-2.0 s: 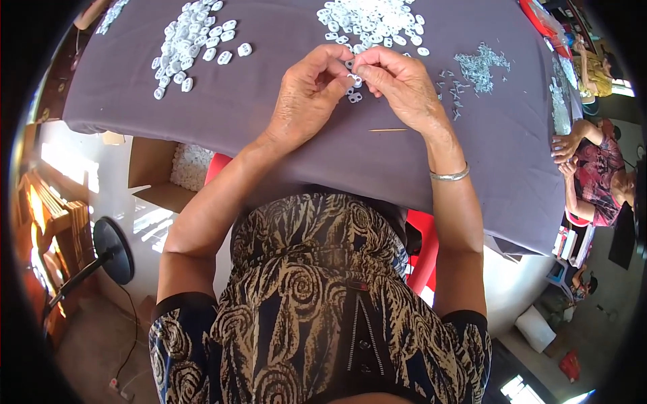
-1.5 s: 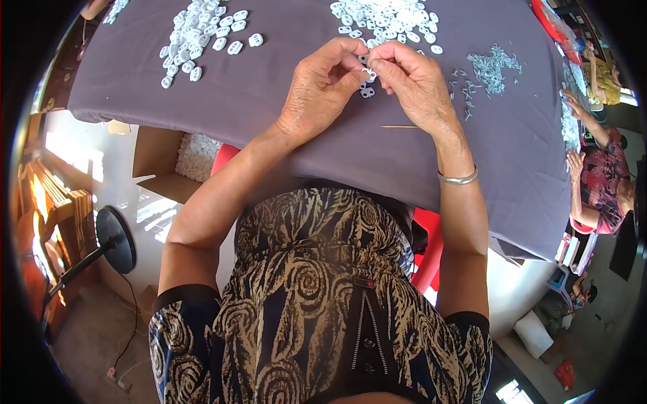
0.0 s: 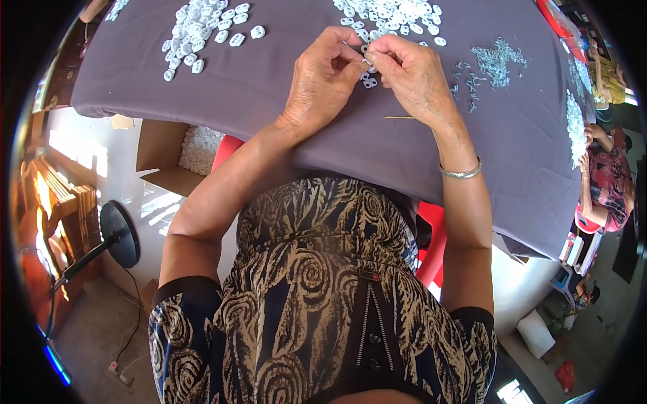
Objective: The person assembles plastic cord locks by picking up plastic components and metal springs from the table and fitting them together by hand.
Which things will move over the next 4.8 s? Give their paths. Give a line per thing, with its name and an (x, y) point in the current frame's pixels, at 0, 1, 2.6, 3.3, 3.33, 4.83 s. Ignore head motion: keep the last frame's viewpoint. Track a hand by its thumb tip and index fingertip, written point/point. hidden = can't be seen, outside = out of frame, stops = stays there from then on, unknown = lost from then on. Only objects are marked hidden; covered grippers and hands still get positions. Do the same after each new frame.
white two-hole cord lock plunger: (370, 68) (351, 50) (377, 79) (377, 77) (376, 77) hidden
small metal spring: (365, 61) (352, 43) (380, 71) hidden hidden hidden
white oval cord lock housing: hidden (371, 64) (386, 61) (377, 67) (376, 67) (375, 83)
left hand: (365, 63)/(356, 42) (344, 49)/(340, 29) (373, 77)/(373, 53) (369, 73)/(373, 49) (368, 73)/(372, 49) (374, 73)/(381, 56)
right hand: (376, 55)/(376, 58) (374, 68)/(376, 58) (394, 58)/(388, 54) (386, 63)/(380, 62) (385, 64)/(379, 62) (366, 89)/(384, 79)

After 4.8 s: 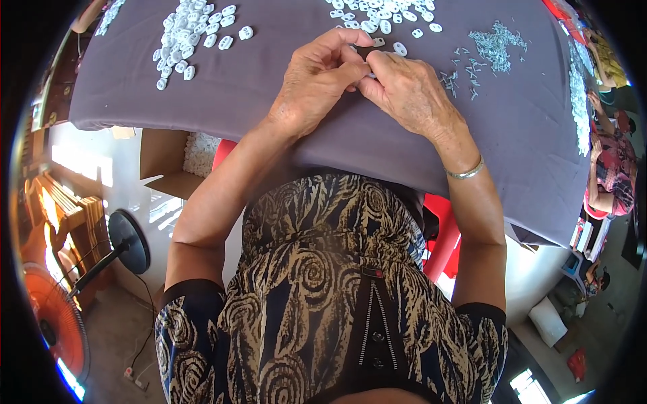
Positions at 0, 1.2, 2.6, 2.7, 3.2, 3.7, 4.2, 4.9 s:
white two-hole cord lock plunger: hidden (408, 66) (371, 59) (369, 58) (365, 59) (355, 55) (361, 61) (376, 73)
left hand: (367, 64)/(373, 46) outside (368, 64)/(371, 38) (367, 64)/(368, 42) (365, 61)/(366, 41) (354, 57)/(357, 38) (358, 62)/(360, 42) (373, 72)/(374, 53)
right hand: (361, 81)/(379, 70) (416, 39)/(418, 37) (383, 63)/(379, 55) (383, 61)/(378, 54) (378, 61)/(374, 62) (453, 52)/(451, 50) (470, 91)/(475, 89) (428, 54)/(425, 59)

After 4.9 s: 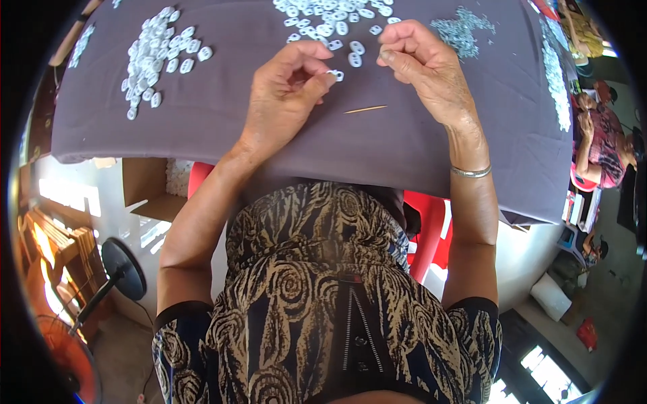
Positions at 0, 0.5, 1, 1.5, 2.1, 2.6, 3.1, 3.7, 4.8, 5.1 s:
small metal spring: (382, 55) (332, 60) (335, 59) hidden hidden (334, 68) (333, 67) (334, 65) (338, 71) (339, 72)
white oval cord lock housing: (355, 60) (355, 60) (355, 60) (355, 60) (355, 60) (355, 60) (352, 57) (357, 58) (341, 59) (339, 61)
left hand: (332, 76)/(330, 56) (327, 73)/(326, 54) (331, 76)/(329, 56) (333, 78)/(332, 55) (329, 75)/(320, 57) (327, 77)/(316, 55) (328, 77)/(319, 55) (326, 75)/(319, 53) (330, 79)/(332, 53) (330, 80)/(333, 53)
right hand: (386, 49)/(384, 54) (335, 52)/(336, 54) (342, 53)/(343, 57) (337, 63)/(334, 49) (336, 63)/(334, 54) (376, 40)/(376, 39) (358, 59)/(358, 47) (361, 54)/(362, 44) (348, 54)/(340, 51) (346, 57)/(341, 53)

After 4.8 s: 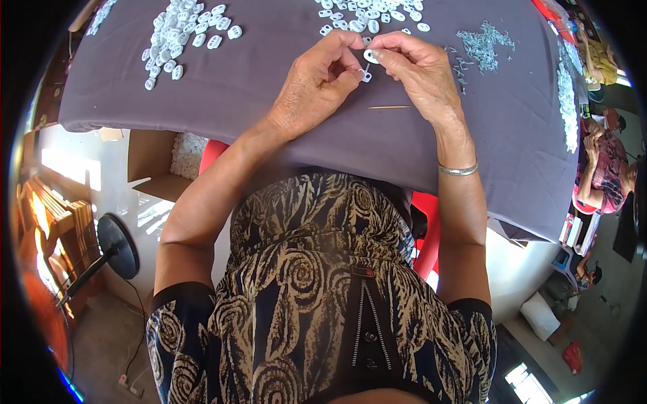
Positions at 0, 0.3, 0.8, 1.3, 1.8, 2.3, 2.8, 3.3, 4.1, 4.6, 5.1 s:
white oval cord lock housing: (372, 56) (371, 57) (368, 60) (364, 60) (347, 67) (365, 66) (364, 82) hidden hidden hidden hidden
white two-hole cord lock plunger: hidden hidden hidden hidden hidden hidden hidden hidden (352, 74) (358, 75) (365, 75)
left hand: (358, 73)/(363, 49) (358, 74)/(364, 49) (358, 73)/(361, 48) (354, 66)/(352, 43) (333, 64)/(334, 43) (356, 62)/(352, 41) (360, 74)/(364, 52) (356, 71)/(363, 51) (254, 12)/outside (328, 53)/(332, 40) (355, 74)/(365, 50)
right hand: (378, 52)/(370, 48) (377, 55)/(371, 51) (374, 56)/(369, 51) (363, 70)/(363, 57) (349, 78)/(352, 59) (357, 79)/(361, 52) (351, 90)/(371, 81) (348, 88)/(367, 86) (391, 59)/(393, 54) (362, 73)/(371, 67) (367, 68)/(368, 70)

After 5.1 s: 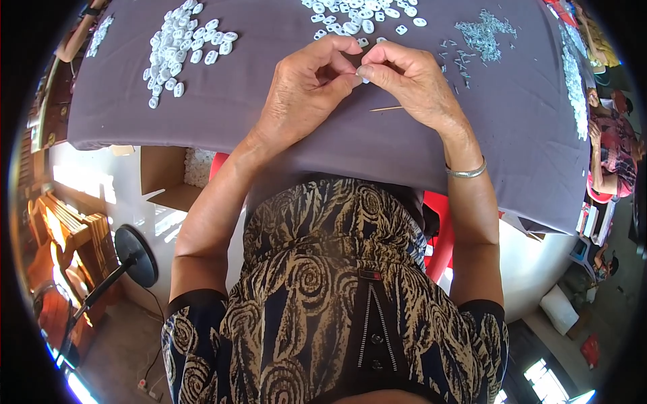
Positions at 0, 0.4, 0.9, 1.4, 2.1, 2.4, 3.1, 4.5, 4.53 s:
white two-hole cord lock plunger: (364, 78) (356, 66) (351, 69) (353, 68) (362, 70) stops
small metal spring: hidden hidden hidden hidden (364, 52) (358, 59) (358, 64) stops
left hand: (353, 78)/(360, 53) (350, 69)/(351, 47) (346, 72)/(349, 44) (347, 69)/(348, 43) (354, 71)/(350, 46) (351, 71)/(350, 48) (354, 72)/(351, 48) (353, 72)/(346, 46) (353, 72)/(345, 46)
right hand: (365, 71)/(367, 72) (364, 70)/(365, 71) (361, 75)/(361, 71) (457, 88)/(461, 90) (369, 47)/(363, 47) (362, 53)/(358, 56) (358, 59)/(359, 61) (398, 27)/(392, 34) (403, 26)/(397, 32)

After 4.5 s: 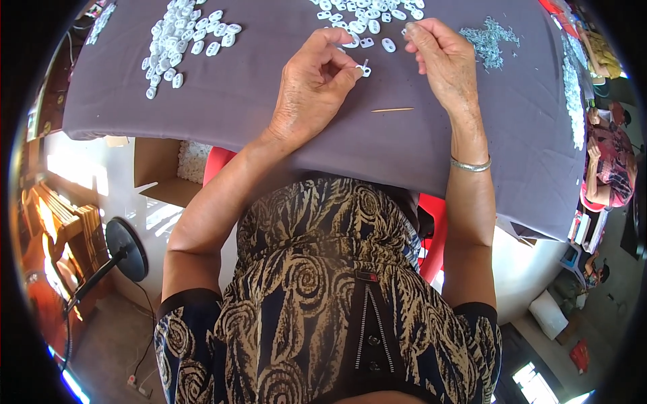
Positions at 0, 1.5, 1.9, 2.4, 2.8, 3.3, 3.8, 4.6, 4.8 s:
white oval cord lock housing: (388, 44) (390, 48) (395, 44) (373, 54) (370, 57) (362, 65) (363, 62) (360, 67) (363, 72)
right hand: (409, 28)/(402, 33) (394, 46)/(398, 42) (396, 43)/(397, 40) (379, 51)/(373, 47) (374, 53)/(371, 49) (369, 62)/(365, 60) (363, 79)/(364, 57) (355, 81)/(359, 55) (350, 86)/(360, 59)

